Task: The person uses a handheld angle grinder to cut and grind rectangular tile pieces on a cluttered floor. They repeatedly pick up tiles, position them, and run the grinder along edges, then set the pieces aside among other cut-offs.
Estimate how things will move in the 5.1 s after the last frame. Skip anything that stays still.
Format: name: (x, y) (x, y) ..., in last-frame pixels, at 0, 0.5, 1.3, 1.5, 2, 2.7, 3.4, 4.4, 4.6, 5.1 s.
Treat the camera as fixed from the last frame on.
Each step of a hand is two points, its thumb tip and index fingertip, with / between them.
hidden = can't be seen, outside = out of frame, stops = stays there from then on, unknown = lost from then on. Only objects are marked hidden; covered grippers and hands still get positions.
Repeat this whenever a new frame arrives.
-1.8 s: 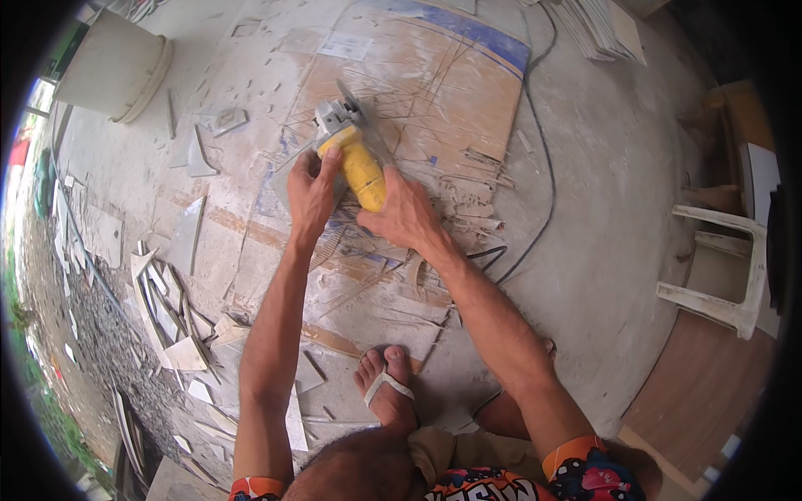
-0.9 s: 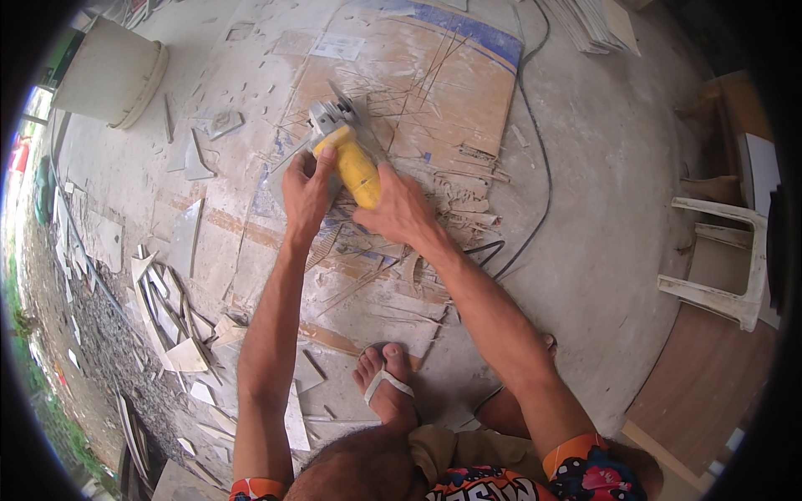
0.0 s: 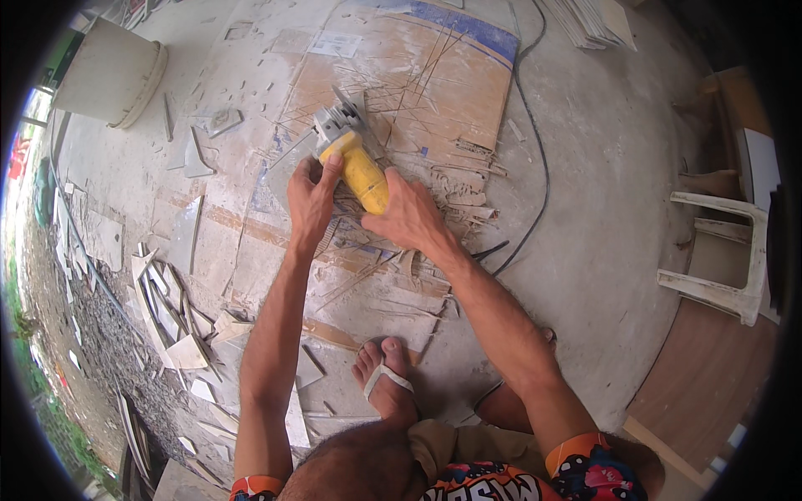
yellow angle grinder: (356, 163) (360, 167) (366, 172) (367, 175) (369, 179) (373, 184) (352, 158) (343, 148) (351, 155) (343, 145)
left hand: (336, 151)/(334, 167) (340, 158)/(336, 177) (348, 164)/(340, 170) (350, 167)/(340, 172) (353, 171)/(340, 182) (353, 177)/(341, 175) (337, 137)/(329, 160) (326, 126)/(320, 149) (331, 133)/(325, 156) (323, 123)/(321, 147)
right hand: (371, 216)/(389, 190) (374, 222)/(394, 197) (380, 229)/(399, 201) (382, 231)/(401, 204) (384, 234)/(403, 207) (387, 240)/(406, 214) (368, 213)/(387, 189) (356, 200)/(375, 175) (364, 208)/(382, 181) (355, 199)/(376, 173)

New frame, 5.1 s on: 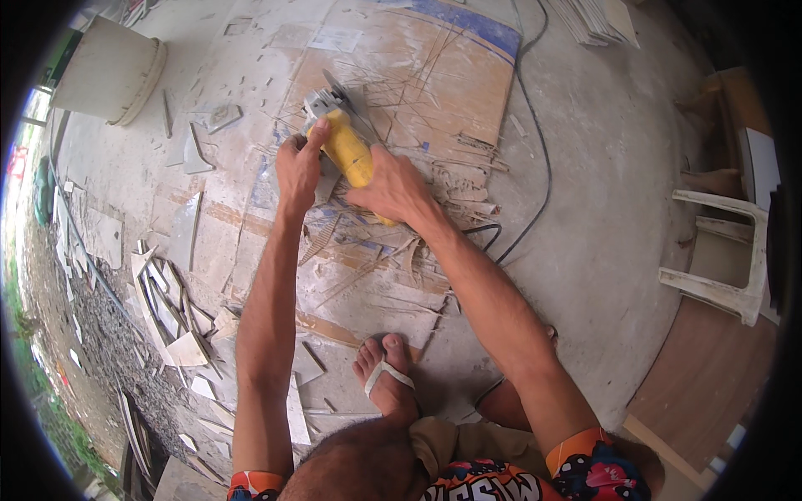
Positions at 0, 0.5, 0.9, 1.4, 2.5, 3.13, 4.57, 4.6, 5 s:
yellow angle grinder: (343, 140) (356, 156) (354, 152) (357, 155) (366, 166) (366, 169) (437, 170) (434, 171) (443, 177)
left hand: (323, 118)/(322, 142) (336, 135)/(333, 157) (333, 128)/(329, 153) (336, 134)/(332, 159) (347, 150)/(339, 168) (347, 151)/(337, 171) (386, 110)/(342, 89) (385, 110)/(342, 89) (381, 102)/(353, 91)
right hand: (355, 194)/(377, 169) (370, 212)/(390, 185) (366, 206)/(388, 180) (368, 212)/(389, 185) (380, 225)/(399, 196) (381, 225)/(399, 197) (407, 224)/(434, 200) (406, 223)/(433, 199) (421, 215)/(452, 184)

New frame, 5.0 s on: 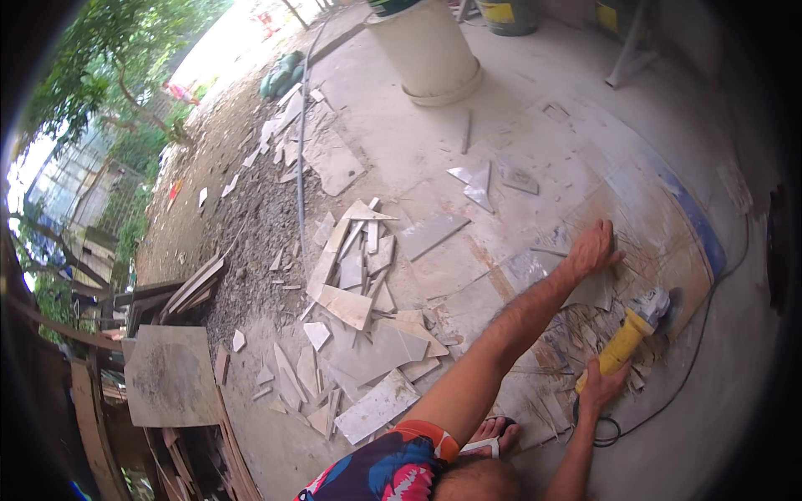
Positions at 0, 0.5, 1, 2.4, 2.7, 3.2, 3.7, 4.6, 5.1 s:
yellow angle grinder: (625, 342) (629, 345) (626, 333) (570, 257) stops
gray tile piece: (580, 278) (580, 278) (578, 253) (588, 284) stops
long thin tile offcut strip: (608, 243) (556, 224) (493, 204) stops
left hand: (621, 257)/(608, 234) (573, 253)/(558, 197) (587, 274)/(543, 237) (564, 240)/(563, 246) stops
right hand: (595, 359)/(625, 351) (595, 360)/(622, 350) (590, 357)/(611, 354) (557, 300)/(577, 289) (557, 300)/(578, 290) unknown

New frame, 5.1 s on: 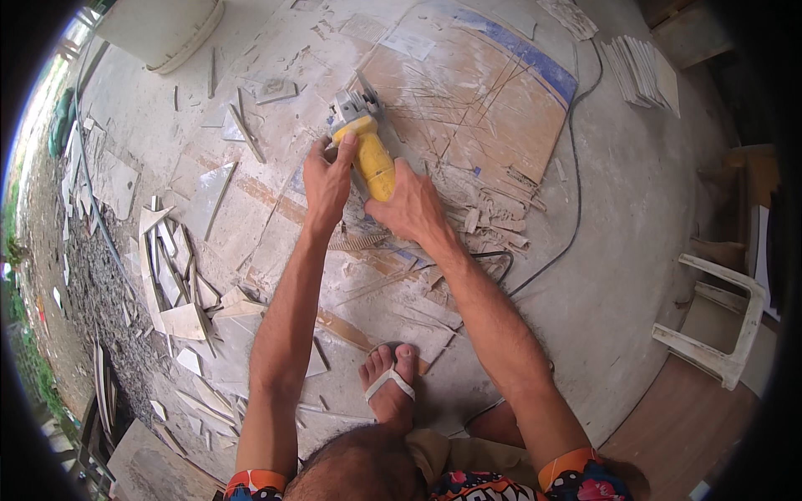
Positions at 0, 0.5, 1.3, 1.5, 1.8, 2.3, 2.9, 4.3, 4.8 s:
yellow angle grinder: (368, 147) (372, 151) (375, 158) (376, 159) (379, 162) (382, 167) (387, 175) (389, 183) (395, 190)
left hand: (351, 134)/(338, 137) (355, 138)/(341, 140) (363, 144)/(348, 147) (363, 144)/(349, 149) (365, 149)/(354, 152) (367, 155)/(355, 158) (373, 162)/(359, 162) (375, 170)/(360, 166) (380, 177)/(360, 167)
right hand: (373, 202)/(396, 178) (377, 206)/(398, 182) (381, 214)/(403, 189) (383, 216)/(403, 191) (385, 219)/(407, 195) (389, 225)/(410, 200) (392, 232)/(414, 210) (394, 241)/(415, 212) (400, 246)/(420, 223)

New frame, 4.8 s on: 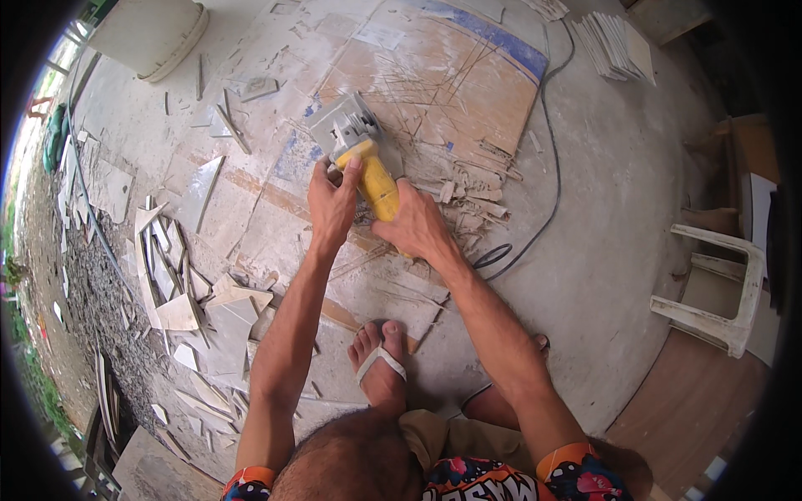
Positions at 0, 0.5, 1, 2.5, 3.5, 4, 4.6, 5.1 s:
yellow angle grinder: (372, 170) (375, 176) (379, 182) (388, 197) (393, 206) (397, 209) (400, 218) (382, 185)
left hand: (356, 157)/(339, 153) (358, 163)/(340, 159) (364, 170)/(344, 164) (374, 187)/(354, 179) (380, 195)/(356, 183) (383, 200)/(360, 188) (388, 206)/(367, 193) (373, 173)/(343, 169)
right hand: (380, 223)/(399, 202) (381, 229)/(402, 205) (388, 235)/(407, 213) (396, 252)/(416, 229) (402, 258)/(421, 236) (404, 262)/(422, 240) (408, 268)/(426, 243) (392, 238)/(410, 214)

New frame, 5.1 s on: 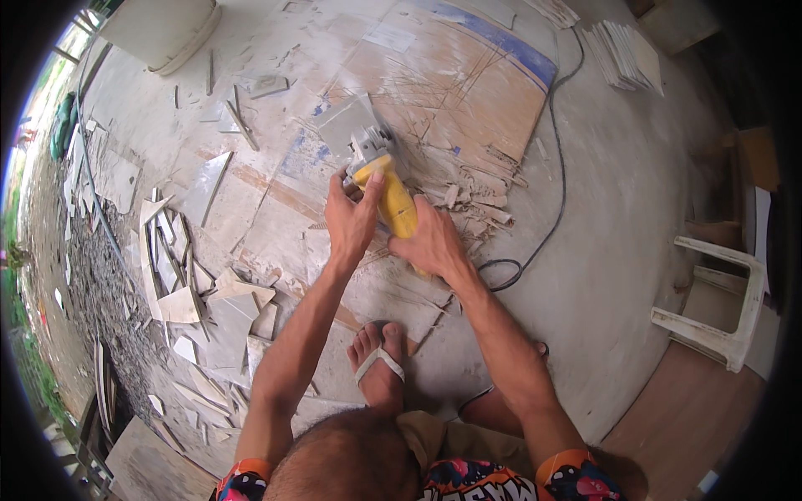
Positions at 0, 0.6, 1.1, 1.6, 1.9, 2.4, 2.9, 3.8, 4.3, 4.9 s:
yellow angle grinder: (388, 187) (352, 130) (351, 127) (363, 147) (360, 141) (362, 146) (374, 162) (377, 169) (377, 167) (385, 179)
left hand: (380, 174)/(351, 169) (338, 114)/(319, 122) (338, 110)/(319, 121) (350, 130)/(325, 137) (346, 121)/(320, 130) (349, 129)/(323, 135) (360, 146)/(334, 149) (364, 152)/(335, 154) (360, 152)/(338, 154) (368, 162)/(343, 163)
right hand: (396, 239)/(415, 216) (357, 179)/(378, 159) (353, 177)/(376, 158) (368, 198)/(389, 177) (363, 191)/(385, 171) (366, 198)/(387, 175) (380, 216)/(399, 194) (384, 223)/(403, 199) (384, 221)/(403, 198) (391, 232)/(411, 211)

